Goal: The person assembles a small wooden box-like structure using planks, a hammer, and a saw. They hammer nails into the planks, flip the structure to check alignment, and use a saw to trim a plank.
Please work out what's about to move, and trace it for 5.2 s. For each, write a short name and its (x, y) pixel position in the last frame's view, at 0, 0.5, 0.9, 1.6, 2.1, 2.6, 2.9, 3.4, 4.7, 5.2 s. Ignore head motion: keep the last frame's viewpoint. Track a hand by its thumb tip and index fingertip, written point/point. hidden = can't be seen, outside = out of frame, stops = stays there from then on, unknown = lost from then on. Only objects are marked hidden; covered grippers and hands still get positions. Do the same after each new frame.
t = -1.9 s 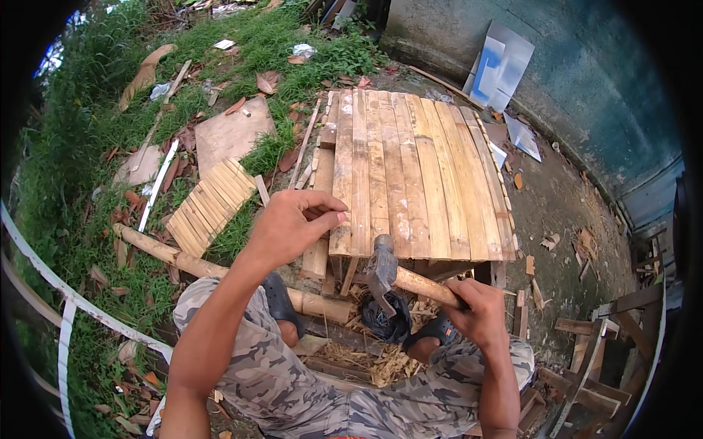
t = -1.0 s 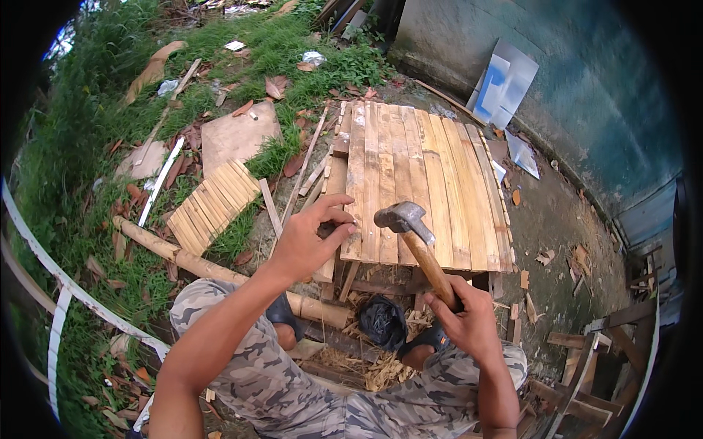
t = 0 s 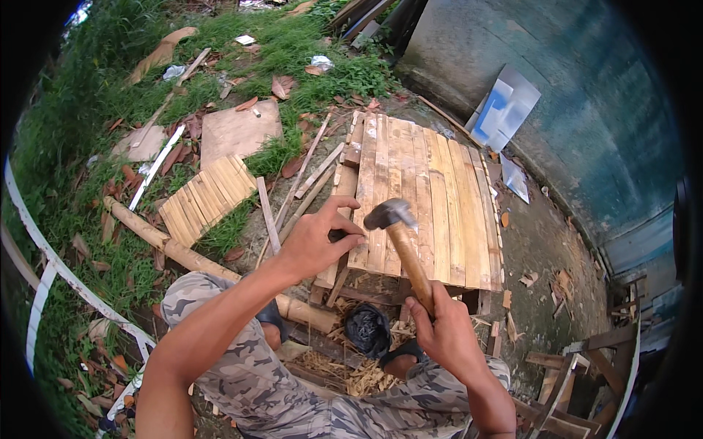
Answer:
claw hammer with wooden handle: (405, 250) (419, 241) (431, 246) (416, 250) (427, 246) (461, 233) (408, 254) (417, 210) (390, 258) (405, 249)
left hand: (362, 241)/(355, 222) (361, 242)/(354, 221) (360, 230)/(360, 201) (383, 196)/(323, 169) (384, 203)/(321, 175) (385, 205)/(322, 176) (382, 205)/(319, 175) (382, 204)/(346, 178) (379, 204)/(328, 186) (382, 202)/(319, 172)
right hand: (411, 304)/(423, 297) (414, 300)/(426, 296) (424, 303)/(432, 300) (416, 308)/(424, 299) (423, 308)/(434, 299) (436, 301)/(450, 294) (421, 311)/(434, 305) (428, 289)/(445, 280) (411, 305)/(428, 300) (422, 307)/(439, 301)

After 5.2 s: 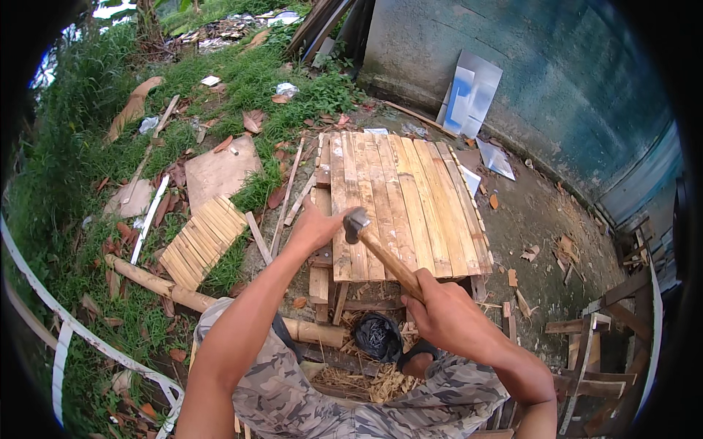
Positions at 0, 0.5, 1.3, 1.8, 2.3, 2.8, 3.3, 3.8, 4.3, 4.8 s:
claw hammer with wooden handle: (382, 252) (387, 252) (392, 352) (437, 334) (441, 344) (446, 342) (445, 341) (444, 337) (422, 328) (402, 325)
small metal nail: hidden hidden hidden hidden hidden hidden hidden hidden (368, 348) (343, 197)
left hand: (358, 213)/(297, 198) (356, 210)/(299, 197) (357, 271)/(355, 245) (362, 336)/(362, 333) (372, 345)/(369, 340) (376, 340)/(377, 336) (374, 341)/(372, 340) (389, 330)/(396, 326) (364, 356)/(365, 351) (338, 195)/(338, 192)
right hand: (409, 303)/(425, 294) (404, 303)/(418, 295) (424, 366)/(422, 358) (457, 359)/(462, 352) (463, 365)/(466, 361) (469, 364)/(471, 359) (469, 362)/(469, 358) (465, 361)/(469, 357) (445, 352)/(453, 345) (424, 346)/(432, 338)

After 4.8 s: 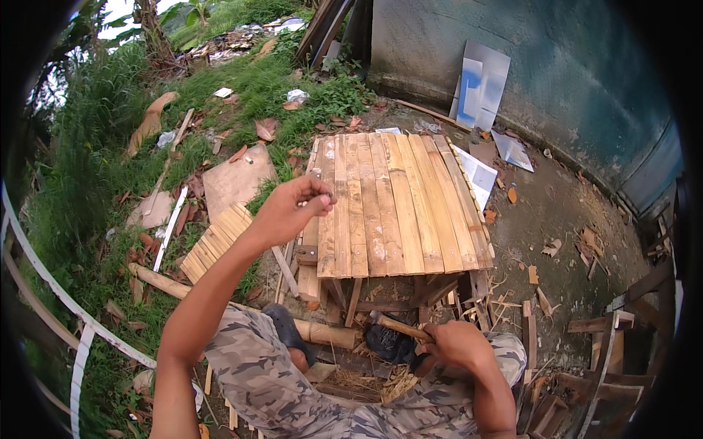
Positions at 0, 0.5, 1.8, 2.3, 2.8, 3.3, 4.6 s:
claw hammer with wooden handle: (402, 327) (384, 336) (353, 157) (348, 165) (349, 149) (355, 170) (349, 167)
small metal nail: (332, 201) (333, 168) (336, 166) (337, 168) (336, 168) (335, 168) hidden
left hand: (326, 199)/(328, 196) (332, 170)/(329, 166) (334, 171)/(331, 169) (335, 172)/(332, 169) (335, 173)/(332, 170) (331, 174)/(331, 166) (346, 197)/(313, 166)
right hand: (423, 350)/(434, 341) (407, 357)/(418, 347) (356, 188)/(374, 193) (351, 188)/(370, 191) (353, 186)/(371, 186) (358, 197)/(376, 200) (353, 194)/(369, 198)

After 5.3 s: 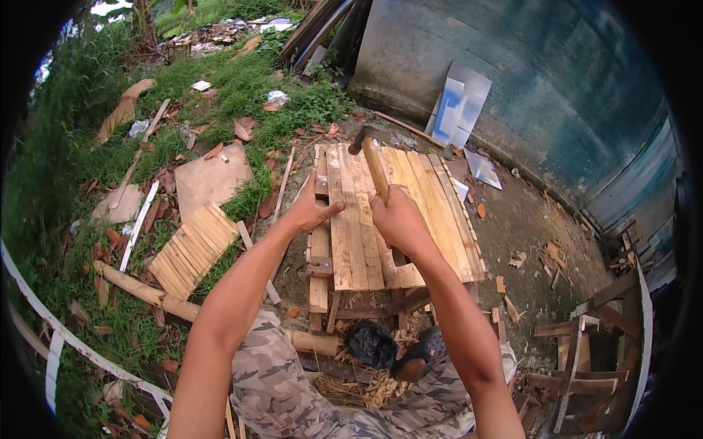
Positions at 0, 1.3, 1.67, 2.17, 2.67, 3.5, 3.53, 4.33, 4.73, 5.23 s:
claw hammer with wooden handle: (376, 169) (361, 158) (356, 171) (356, 196) (500, 249) (493, 271) (494, 271) (512, 283) (513, 286) (516, 288)
left hand: (347, 207)/(311, 170) (339, 205)/(302, 169) (336, 204)/(303, 168) (336, 205)/(313, 170) (373, 286)/(352, 236) (365, 348)/(358, 351) (365, 348)/(359, 351) (381, 367)/(376, 360) (372, 365)/(368, 360) (371, 357)/(367, 365)
right hand: (372, 203)/(380, 208) (361, 199)/(370, 197) (367, 206)/(369, 210) (372, 227)/(378, 232) (485, 272)/(482, 281) (483, 292)/(478, 301) (484, 292)/(479, 301) (503, 302)/(499, 312) (505, 305)/(501, 315) (508, 308)/(504, 318)

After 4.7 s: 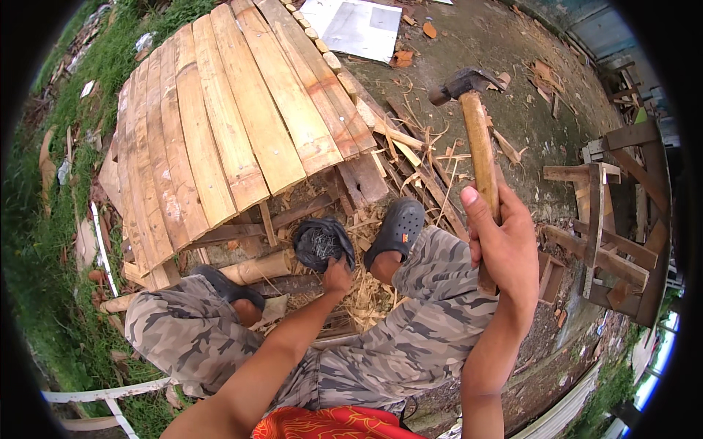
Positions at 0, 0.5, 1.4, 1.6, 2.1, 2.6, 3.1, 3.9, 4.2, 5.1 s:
claw hammer with wooden handle: (479, 143) (488, 144) (462, 139) (455, 133) (438, 120) (414, 120) (427, 92) (426, 107) (404, 99) (412, 101)
long narrow bamboo slat: (267, 222) (267, 222) (267, 222) (267, 222) (260, 217) (271, 202) (240, 282) (167, 337) (88, 269) (93, 194)
left hand: (345, 261)/(341, 255) (345, 248)/(344, 260) (347, 248)/(343, 251) (345, 246)/(339, 246) (287, 211)/(274, 206) (286, 214)/(282, 211) (277, 339)/(275, 333) (233, 415)/(226, 412) (169, 341)/(163, 335) (141, 228)/(140, 223)
right hand: (466, 187)/(468, 200) (475, 192)/(475, 204) (453, 191)/(458, 201) (446, 188)/(451, 198) (430, 173)/(441, 191) (408, 163)/(418, 183) (421, 138)/(425, 166) (418, 151)/(428, 173) (401, 147)/(411, 170) (408, 151)/(417, 176)

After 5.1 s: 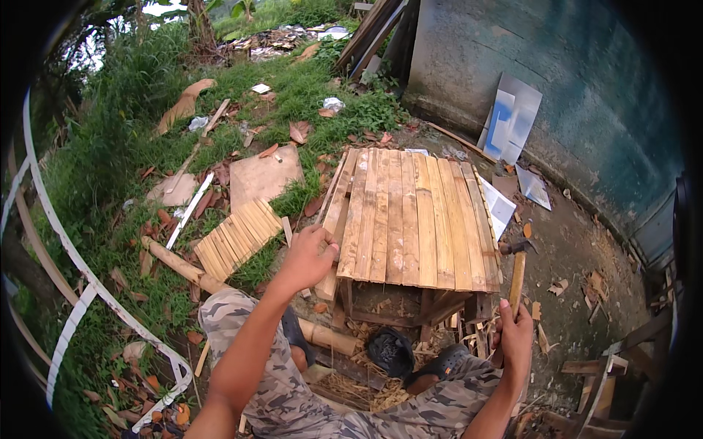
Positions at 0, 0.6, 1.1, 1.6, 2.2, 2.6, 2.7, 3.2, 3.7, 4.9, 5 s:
claw hammer with wooden handle: (517, 278) (516, 281) (514, 282) (513, 278) (511, 278) (514, 281) (516, 280) (509, 274) (504, 272) (373, 251) (375, 247)
long narrow bamboo slat: (338, 200) (339, 214) (340, 211) (340, 212) (340, 213) (335, 209) stops
small metal nail: hidden hidden hidden hidden hidden (334, 208) (329, 217) (338, 236) (340, 241) (340, 248) (341, 248)
left hand: (333, 246)/(328, 242) (337, 207)/(334, 210) (340, 200)/(336, 199) (345, 202)/(341, 201) (343, 201)/(339, 199) (331, 212)/(325, 213) (328, 219)/(326, 219) (335, 241)/(337, 235) (337, 243)/(338, 237) (336, 251)/(333, 219) (336, 251)/(332, 219)
right hand: (506, 300)/(503, 315) (505, 303)/(502, 316) (504, 303)/(501, 317) (502, 300)/(499, 314) (499, 302)/(496, 314) (501, 303)/(497, 315) (503, 303)/(499, 315) (496, 299)/(493, 310) (490, 298)/(489, 308) (378, 297)/(397, 300) (380, 293)/(397, 297)

